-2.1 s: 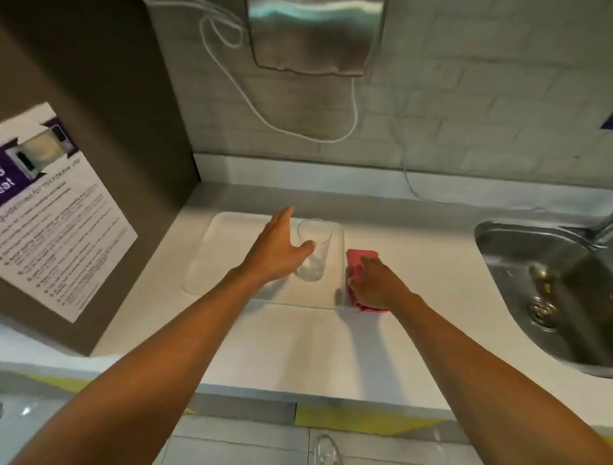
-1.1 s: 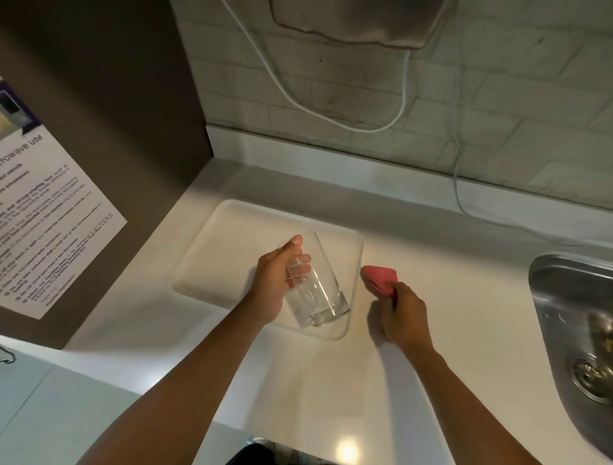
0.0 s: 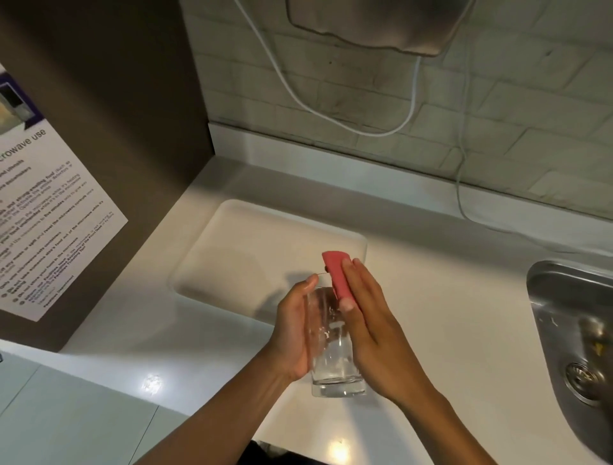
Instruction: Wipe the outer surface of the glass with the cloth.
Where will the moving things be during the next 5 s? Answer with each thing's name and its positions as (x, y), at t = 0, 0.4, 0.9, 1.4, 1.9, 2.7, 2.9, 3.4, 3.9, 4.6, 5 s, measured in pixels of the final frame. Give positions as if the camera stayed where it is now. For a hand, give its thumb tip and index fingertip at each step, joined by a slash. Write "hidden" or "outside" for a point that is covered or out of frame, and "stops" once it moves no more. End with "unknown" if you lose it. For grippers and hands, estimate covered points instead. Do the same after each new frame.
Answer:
clear drinking glass: (333, 337) (327, 335) (324, 337) (326, 324) (318, 315) (316, 327) (308, 318) (301, 308) (300, 318) (296, 318) (302, 322)
pink cloth: (338, 282) (341, 286) (334, 299) (338, 280) (335, 294) (329, 299) (324, 329) (317, 314) (309, 325) (303, 329) (309, 315)
left hand: (318, 276)/(348, 288) (315, 275)/(346, 287) (312, 278)/(343, 289) (311, 264)/(345, 278) (306, 260)/(337, 279) (301, 269)/(336, 285) (293, 264)/(327, 282) (286, 256)/(326, 274) (286, 267)/(323, 286) (280, 270)/(319, 288) (287, 272)/(322, 287)
right hand: (344, 298)/(344, 256) (348, 303)/(344, 262) (337, 317)/(334, 272) (342, 299)/(337, 257) (340, 306)/(333, 263) (335, 324)/(325, 275) (329, 346)/(314, 301) (321, 339)/(310, 292) (321, 346)/(311, 298) (311, 348)/(304, 303) (312, 333)/(315, 285)

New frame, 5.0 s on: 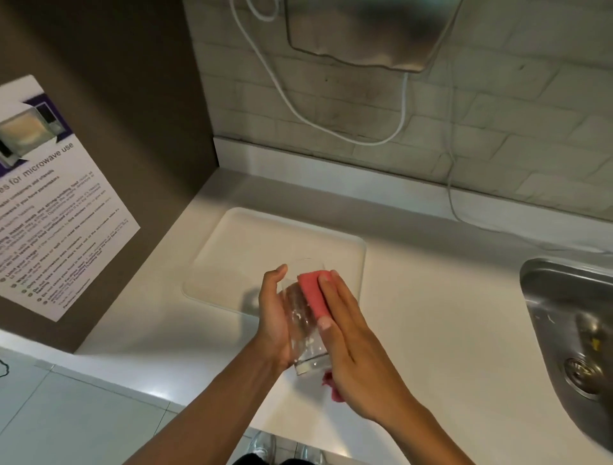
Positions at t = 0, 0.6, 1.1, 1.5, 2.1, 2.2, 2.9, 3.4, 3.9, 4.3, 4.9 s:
clear drinking glass: (307, 315) (293, 310) (306, 310) (312, 331) (306, 318) (306, 322) (307, 325) (300, 321) (298, 312) (302, 308) (288, 307)
pink cloth: (315, 302) (306, 326) (309, 312) (327, 294) (317, 293) (323, 294) (311, 283) (320, 293) (316, 297) (314, 279) (313, 330)
left hand: (292, 267)/(325, 283) (274, 263)/(308, 281) (298, 255)/(308, 277) (301, 266)/(329, 290) (285, 257)/(325, 274) (285, 261)/(327, 277) (285, 262)/(322, 273) (279, 259)/(323, 273) (272, 256)/(319, 274) (284, 249)/(315, 265) (273, 252)/(304, 276)
right hand: (318, 318)/(319, 275) (312, 341)/(307, 297) (315, 333)/(315, 286) (334, 306)/(335, 259) (319, 307)/(313, 264) (323, 293)/(321, 250) (314, 301)/(302, 262) (320, 290)/(317, 249) (321, 306)/(314, 267) (318, 288)/(312, 248) (316, 331)/(303, 292)

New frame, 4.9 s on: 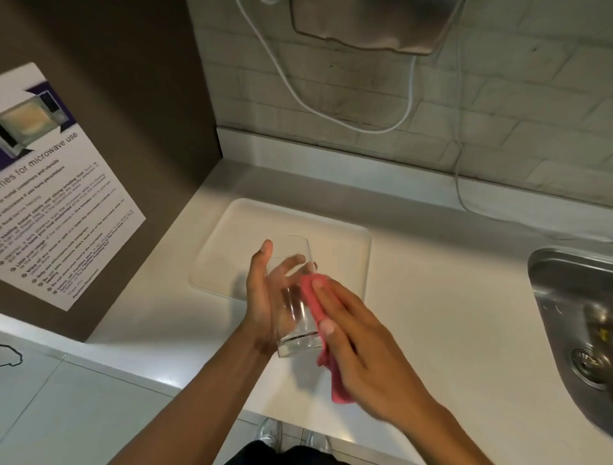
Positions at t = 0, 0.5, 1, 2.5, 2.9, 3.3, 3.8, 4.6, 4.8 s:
clear drinking glass: (294, 296) (295, 297) (294, 300) (300, 296) (303, 300) (312, 307) (304, 299) (300, 300) (300, 294)
pink cloth: (320, 318) (310, 292) (304, 317) (311, 313) (322, 306) (320, 265) (319, 285) (326, 281) (306, 270)
left hand: (279, 241)/(310, 265) (277, 244)/(315, 268) (280, 246)/(309, 268) (282, 242)/(300, 268) (291, 243)/(311, 262) (295, 248)/(323, 255) (283, 244)/(319, 261) (281, 245)/(324, 259) (284, 241)/(322, 252)
right hand: (323, 319)/(309, 281) (317, 309)/(301, 271) (311, 337)/(288, 299) (318, 336)/(298, 290) (328, 322)/(318, 274) (319, 293)/(309, 248) (323, 304)/(307, 264) (330, 281)/(318, 244) (309, 296)/(293, 256)

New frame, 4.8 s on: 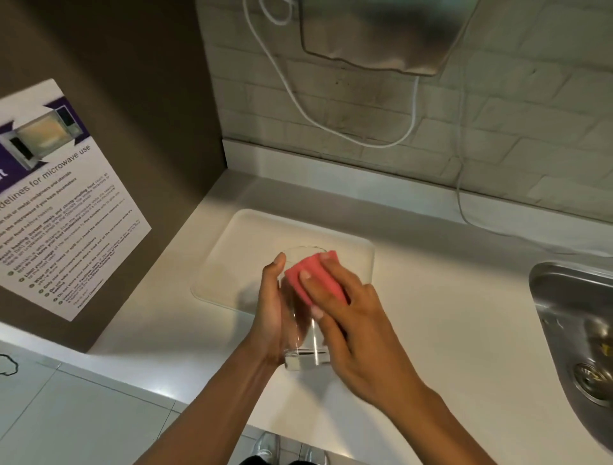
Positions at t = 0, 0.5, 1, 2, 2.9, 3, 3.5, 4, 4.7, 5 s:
clear drinking glass: (306, 308) (301, 301) (290, 288) (283, 284) (297, 303) (305, 311) (307, 307) (307, 300) (308, 312) (301, 300)
pink cloth: (314, 285) (322, 299) (308, 292) (300, 306) (307, 286) (311, 273) (310, 277) (318, 269) (328, 288) (320, 285)
left hand: (292, 255)/(328, 266) (281, 251)/(316, 268) (269, 241)/(308, 260) (261, 243)/(305, 260) (275, 254)/(322, 264) (281, 262)/(327, 260) (295, 271)/(322, 270) (285, 263)/(324, 269) (288, 265)/(328, 278) (278, 259)/(320, 268)
right hand: (317, 310)/(301, 271) (324, 310)/(309, 275) (313, 308)/(300, 270) (303, 324)/(282, 285) (314, 298)/(304, 255) (313, 283)/(310, 249) (321, 285)/(311, 253) (325, 280)/(326, 244) (330, 293)/(322, 255) (329, 299)/(316, 258)

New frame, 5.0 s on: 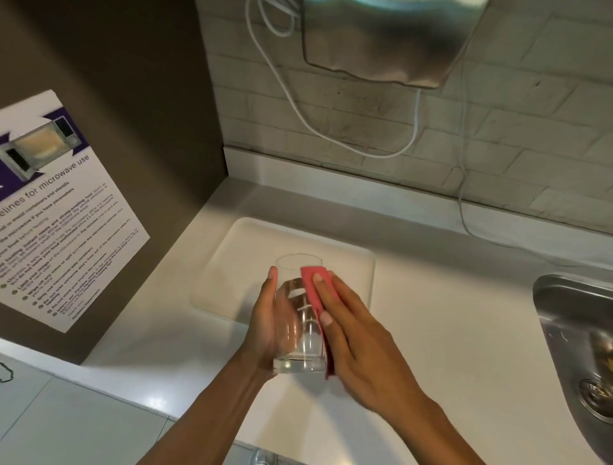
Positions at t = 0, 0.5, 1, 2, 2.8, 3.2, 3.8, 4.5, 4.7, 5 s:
clear drinking glass: (300, 314) (301, 318) (302, 319) (297, 312) (294, 304) (288, 305) (299, 315) (303, 312) (311, 326) (309, 319)
pink cloth: (319, 302) (318, 282) (323, 305) (316, 300) (315, 322) (315, 348) (316, 331) (330, 326) (344, 317) (323, 314)
left hand: (277, 272)/(320, 281) (275, 270)/(315, 277) (279, 272)/(319, 285) (275, 266)/(319, 280) (270, 268)/(310, 284) (261, 269)/(302, 285) (272, 278)/(308, 299) (291, 272)/(320, 297) (300, 281)/(325, 303) (288, 279)/(320, 292)
right hand: (328, 317)/(315, 273) (323, 307)/(312, 264) (326, 325)/(312, 284) (321, 319)/(308, 280) (322, 341)/(301, 309) (327, 362)/(305, 330) (322, 346)/(304, 312) (334, 338)/(321, 304) (347, 306)/(339, 271) (326, 336)/(309, 299)

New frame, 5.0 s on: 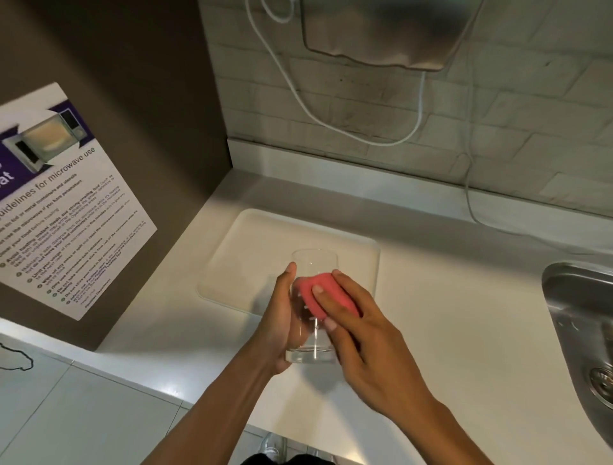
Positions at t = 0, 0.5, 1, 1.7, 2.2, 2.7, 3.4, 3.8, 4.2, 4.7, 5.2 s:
clear drinking glass: (313, 306) (323, 308) (312, 298) (311, 298) (320, 303) (297, 281) (292, 281) (291, 280) (289, 284) (280, 280) (289, 280)
pink cloth: (326, 299) (337, 262) (325, 290) (333, 285) (346, 269) (320, 299) (318, 309) (330, 326) (325, 326) (323, 336) (315, 293)
left hand: (292, 267)/(324, 280) (305, 269)/(342, 285) (292, 261)/(330, 270) (288, 260)/(334, 269) (303, 259)/(344, 274) (277, 245)/(325, 265) (271, 245)/(320, 263) (268, 245)/(317, 264) (269, 252)/(315, 267) (257, 251)/(305, 263) (269, 258)/(316, 271)
right hand: (329, 320)/(312, 285) (342, 277)/(332, 244) (329, 313)/(314, 278) (336, 290)/(334, 256) (349, 260)/(344, 236) (324, 313)/(319, 275) (330, 310)/(314, 286) (333, 304)/(319, 281) (329, 297)/(318, 270) (331, 296)/(313, 271) (316, 328)/(321, 275)

